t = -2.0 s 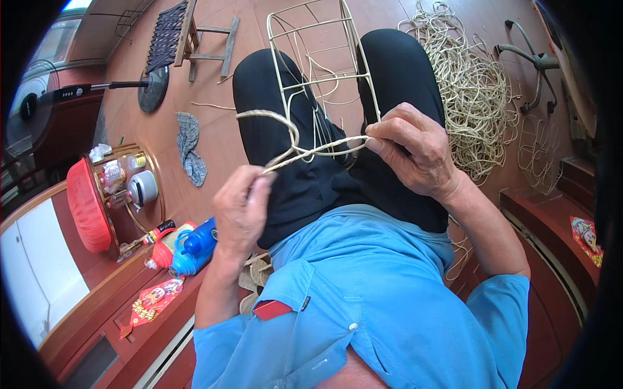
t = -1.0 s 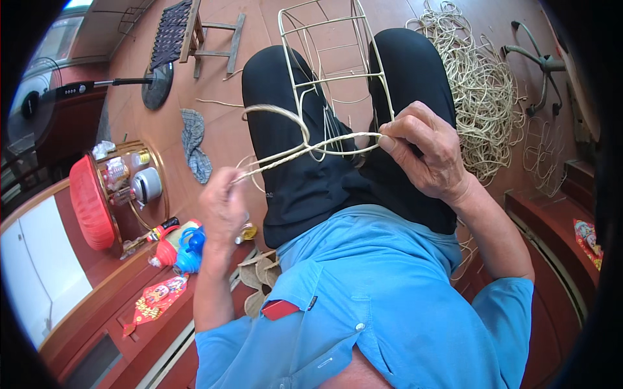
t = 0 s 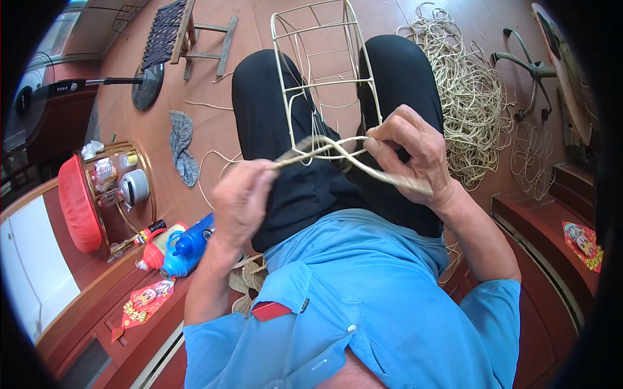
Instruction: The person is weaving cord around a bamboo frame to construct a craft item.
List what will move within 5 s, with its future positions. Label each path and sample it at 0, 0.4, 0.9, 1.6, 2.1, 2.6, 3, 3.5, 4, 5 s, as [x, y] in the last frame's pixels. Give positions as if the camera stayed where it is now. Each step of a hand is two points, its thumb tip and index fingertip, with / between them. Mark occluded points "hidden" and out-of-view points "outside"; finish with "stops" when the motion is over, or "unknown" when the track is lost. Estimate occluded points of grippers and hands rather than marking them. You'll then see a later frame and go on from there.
long twisted straw cord: [304, 156] [254, 144] [262, 157] [286, 125] [285, 147] [264, 187] [313, 169] [261, 168] [270, 190] [262, 171]
left hand: [264, 169]/[264, 161] [220, 181]/[221, 159] [351, 178]/[353, 133] [375, 186]/[364, 197] [354, 197]/[352, 209] [143, 243]/[141, 246] [284, 188]/[285, 177] [184, 194]/[181, 195] [191, 175]/[190, 160] [134, 166]/[133, 158]
right hand: [371, 141]/[381, 142] [370, 142]/[368, 134] [379, 144]/[373, 136] [376, 154]/[374, 136] [368, 159]/[367, 145] [361, 155]/[369, 145] [364, 153]/[372, 143] [364, 152]/[374, 144] [363, 153]/[373, 145] [360, 141]/[368, 137]

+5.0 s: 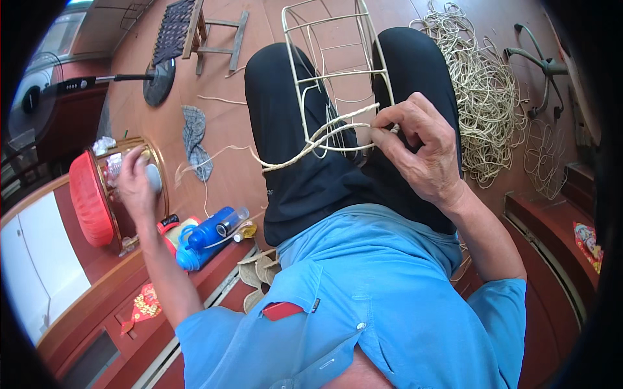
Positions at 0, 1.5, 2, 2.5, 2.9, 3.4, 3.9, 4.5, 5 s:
cream wire basket frame: [335, 71] [349, 63] [345, 66] [335, 65] [341, 71] [339, 76] [333, 75] [323, 74] [332, 71]
long twisted straw cord: [273, 167] [274, 100] [284, 102] [263, 131] [281, 144] [294, 138] [284, 130] [272, 167] [299, 148]
left hand: [142, 167]/[141, 160] [73, 115]/[75, 110] [95, 134]/[94, 125] [89, 125]/[89, 123] [350, 190]/[349, 151] [388, 185]/[370, 197] [342, 207]/[342, 215] [141, 215]/[136, 207] [287, 172]/[279, 167]
right hand: [372, 134]/[380, 129] [399, 125]/[396, 118] [397, 131]/[394, 122] [384, 131]/[380, 124] [386, 141]/[384, 130] [395, 146]/[383, 135] [376, 156]/[379, 140] [363, 152]/[374, 141] [368, 149]/[384, 140]

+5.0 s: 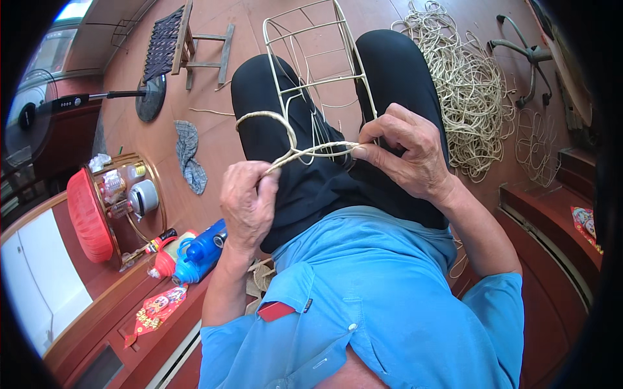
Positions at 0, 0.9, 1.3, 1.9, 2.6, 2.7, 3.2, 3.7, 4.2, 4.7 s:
long twisted straw cord: [290, 154] [280, 142] [271, 159] [265, 168] [250, 119] [251, 119] [275, 124] [289, 135] [300, 171] [261, 163]
left hand: [280, 178]/[272, 172] [293, 172]/[283, 157] [247, 194]/[237, 182] [113, 213]/[109, 212] [145, 199]/[143, 201] [132, 205]/[130, 201] [355, 177]/[355, 142] [363, 202]/[352, 211] [235, 199]/[238, 221] [99, 203]/[105, 201]
right hand: [356, 152]/[371, 142] [358, 140]/[373, 139] [358, 138]/[372, 139] [354, 142]/[354, 134] [358, 147]/[363, 140] [357, 145]/[362, 139] [383, 147]/[365, 141] [378, 153]/[367, 132] [360, 154]/[365, 140] [355, 156]/[363, 143]

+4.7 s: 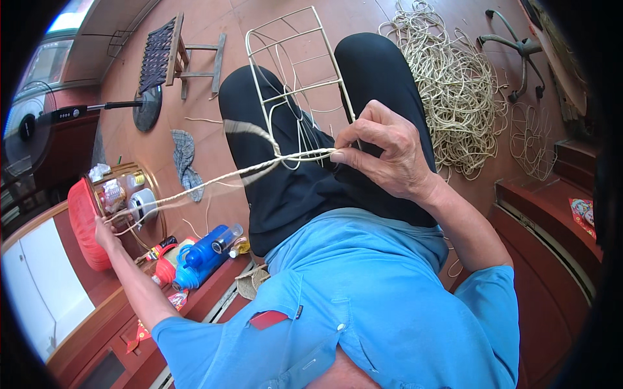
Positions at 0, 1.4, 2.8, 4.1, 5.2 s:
cream wire basket frame: [298, 86] [298, 87] [298, 85] [307, 80] [306, 98]
long twisted straw cord: [253, 168] [287, 147] [248, 168] [333, 119] [340, 150]
left hand: [99, 210]/[106, 208] [274, 172]/[272, 159] [139, 208]/[136, 211] [317, 107]/[310, 103] [325, 121]/[315, 120]
right hand: [336, 159]/[344, 146] [338, 157]/[345, 145] [335, 156]/[346, 146] [360, 147]/[364, 113] [355, 154]/[367, 134]

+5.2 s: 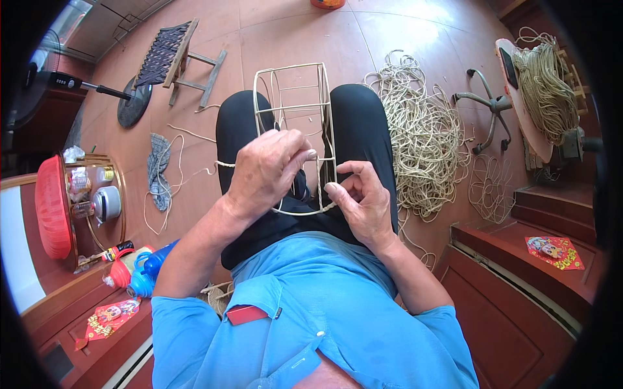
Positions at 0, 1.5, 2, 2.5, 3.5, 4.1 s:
cream wire basket frame: [295, 131] [296, 138] [296, 144] [295, 145] [293, 96] [303, 126]
long twisted straw cord: [317, 180] [316, 117] [317, 120] [317, 124] [237, 110] [318, 129]
left hand: [310, 153]/[301, 151] [308, 64]/[302, 67] [310, 62]/[306, 66] [310, 67]/[306, 72] [321, 142]/[316, 136] [305, 86]/[302, 83]
right hand: [329, 186]/[341, 170] [327, 212]/[342, 205] [325, 222]/[342, 211] [325, 223]/[342, 213] [326, 119]/[327, 119] [333, 183]/[332, 177]

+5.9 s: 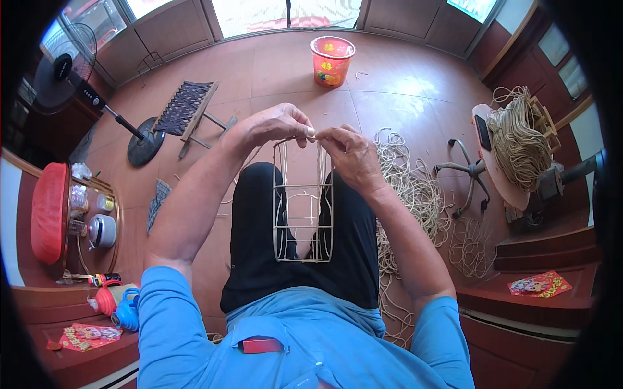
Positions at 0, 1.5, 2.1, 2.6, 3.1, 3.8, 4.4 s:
long twisted straw cord: [319, 175] [191, 141] [284, 176] [196, 255] [189, 220] [211, 235] [268, 226]
left hand: [310, 132]/[305, 136] [42, 166]/[45, 165] [261, 185]/[265, 184] [112, 226]/[110, 225] [310, 162]/[314, 147] [328, 175]/[315, 183] [311, 280]/[307, 279]
right hand: [323, 140]/[321, 136] [318, 134]/[329, 140] [319, 131]/[328, 137] [319, 131]/[320, 132] [325, 136]/[323, 139] [325, 140]/[322, 142] [344, 220]/[343, 217]

